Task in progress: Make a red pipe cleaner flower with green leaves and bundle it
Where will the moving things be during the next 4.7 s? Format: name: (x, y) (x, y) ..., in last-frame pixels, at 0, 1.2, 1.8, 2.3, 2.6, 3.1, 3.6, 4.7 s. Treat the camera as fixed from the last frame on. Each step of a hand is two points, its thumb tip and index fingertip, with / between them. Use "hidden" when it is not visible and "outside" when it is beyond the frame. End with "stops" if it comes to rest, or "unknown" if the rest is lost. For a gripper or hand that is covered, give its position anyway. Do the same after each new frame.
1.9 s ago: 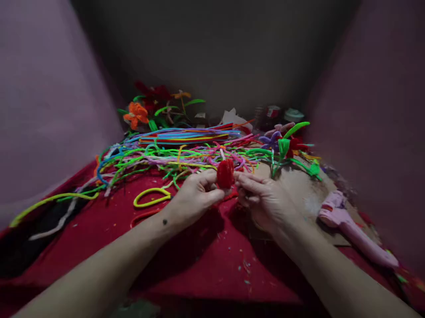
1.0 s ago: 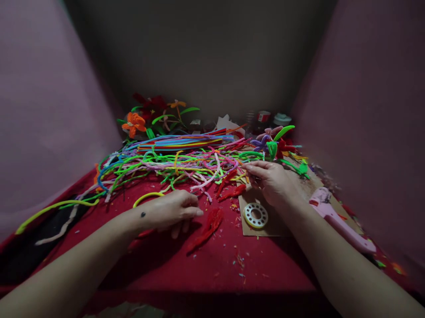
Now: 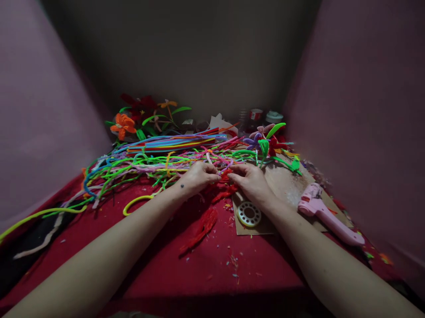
pink hot glue gun: (323, 212) (323, 212) (323, 212) (323, 212) (314, 204) (310, 189) (245, 149) (246, 168)
red pipe cleaner petal: (225, 178) (228, 172) (230, 175) (218, 164) (218, 163) (215, 163) (216, 162) (200, 151)
left hand: (223, 178)/(219, 182) (229, 180)/(224, 184) (230, 181)/(225, 185) (220, 174)/(215, 175) (221, 172)/(217, 173) (217, 172)/(214, 173) (218, 172)/(217, 172) (205, 158)/(204, 162)
right hand: (228, 174)/(225, 172) (228, 175)/(228, 175) (232, 168)/(235, 178) (320, 207)/(325, 181) (318, 212)/(319, 193) (295, 206)/(293, 192) (237, 164)/(241, 153) (237, 183)/(239, 179)

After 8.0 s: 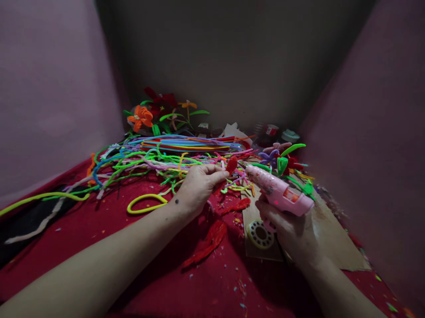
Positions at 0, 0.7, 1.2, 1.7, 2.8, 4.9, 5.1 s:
pink hot glue gun: (279, 192) (276, 192) (278, 192) (275, 193) (269, 195) hidden (297, 193)
right hand: (261, 200)/(258, 171) (258, 203)/(254, 175) (258, 202)/(258, 173) (258, 202)/(254, 173) (256, 208)/(249, 182) unknown

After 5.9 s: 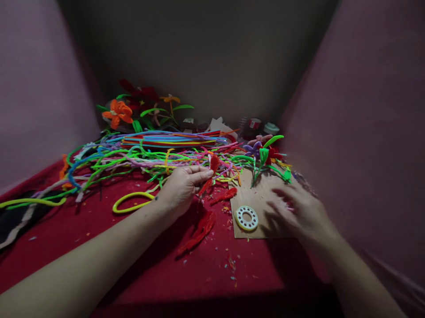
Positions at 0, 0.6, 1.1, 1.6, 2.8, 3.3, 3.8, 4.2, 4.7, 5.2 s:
red pipe cleaner petal: (214, 163) (218, 171) (217, 170) (218, 173) (219, 172) (223, 173) (224, 175) stops
red pipe cleaner petal: (228, 194) (229, 180) (231, 175) (235, 178) (236, 174) (235, 177) stops
left hand: (218, 174)/(212, 176) (218, 179)/(217, 182) (221, 179)/(220, 181) (223, 185)/(224, 184) (222, 182)/(223, 182) (222, 183)/(221, 188) (219, 185)/(219, 190) (217, 186)/(217, 191) (221, 187)/(220, 191) (224, 187)/(222, 193)
right hand: (273, 200)/(272, 193) (233, 182)/(232, 184) (225, 181)/(228, 178) (230, 183)/(231, 181) (234, 178)/(233, 176) (234, 182)/(229, 179) (233, 184)/(225, 178) stops

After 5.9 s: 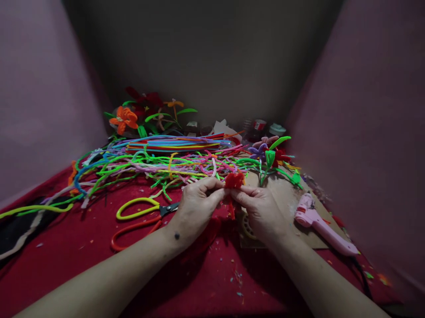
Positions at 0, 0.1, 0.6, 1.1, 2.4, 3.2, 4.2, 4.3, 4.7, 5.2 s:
red pipe cleaner petal: (230, 180) (230, 180) (227, 184) (226, 187) (229, 187) (231, 185) (227, 190) (227, 189) (230, 188) (227, 184)
red pipe cleaner petal: (238, 180) (238, 180) (232, 186) (230, 191) (234, 190) (236, 188) (231, 193) (231, 192) (234, 191) (234, 185)
left hand: (227, 190)/(231, 196) (228, 190)/(230, 195) (222, 182)/(223, 175) (220, 185)/(225, 183) (222, 188)/(229, 180) (226, 183)/(223, 182) (222, 187)/(226, 186) (221, 188)/(226, 188) (226, 190)/(227, 183) (236, 196)/(234, 194)
right hand: (230, 191)/(223, 189) (230, 192)/(223, 187) (229, 192)/(221, 193) (233, 195)/(222, 198) (232, 196)/(225, 200) (242, 191)/(235, 200) (228, 198)/(231, 210) (229, 197)/(227, 200) (234, 196)/(240, 194) (236, 194)/(240, 192)

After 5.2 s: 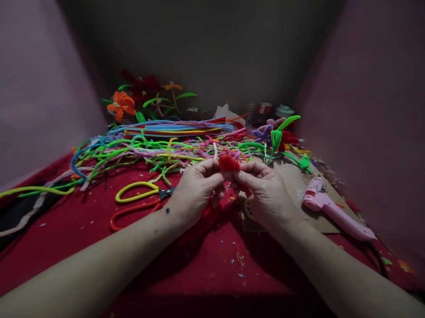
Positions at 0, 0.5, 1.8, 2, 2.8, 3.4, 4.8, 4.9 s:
red pipe cleaner petal: (226, 163) (228, 165) (237, 158) (237, 161) (236, 162) (231, 167) (232, 159) (235, 156)
left hand: (235, 175)/(233, 174) (234, 177)/(236, 175) (225, 166)/(221, 167) (222, 158)/(222, 173) (229, 170)/(228, 171) (219, 174)/(227, 171) (222, 160)/(209, 147) (214, 152)/(210, 154)
right hand: (235, 173)/(241, 171) (235, 176)/(240, 177) (253, 159)/(246, 156) (253, 161)/(246, 158) (248, 166)/(243, 165) (242, 170)/(235, 171) (247, 164)/(241, 161) (250, 162)/(245, 160)

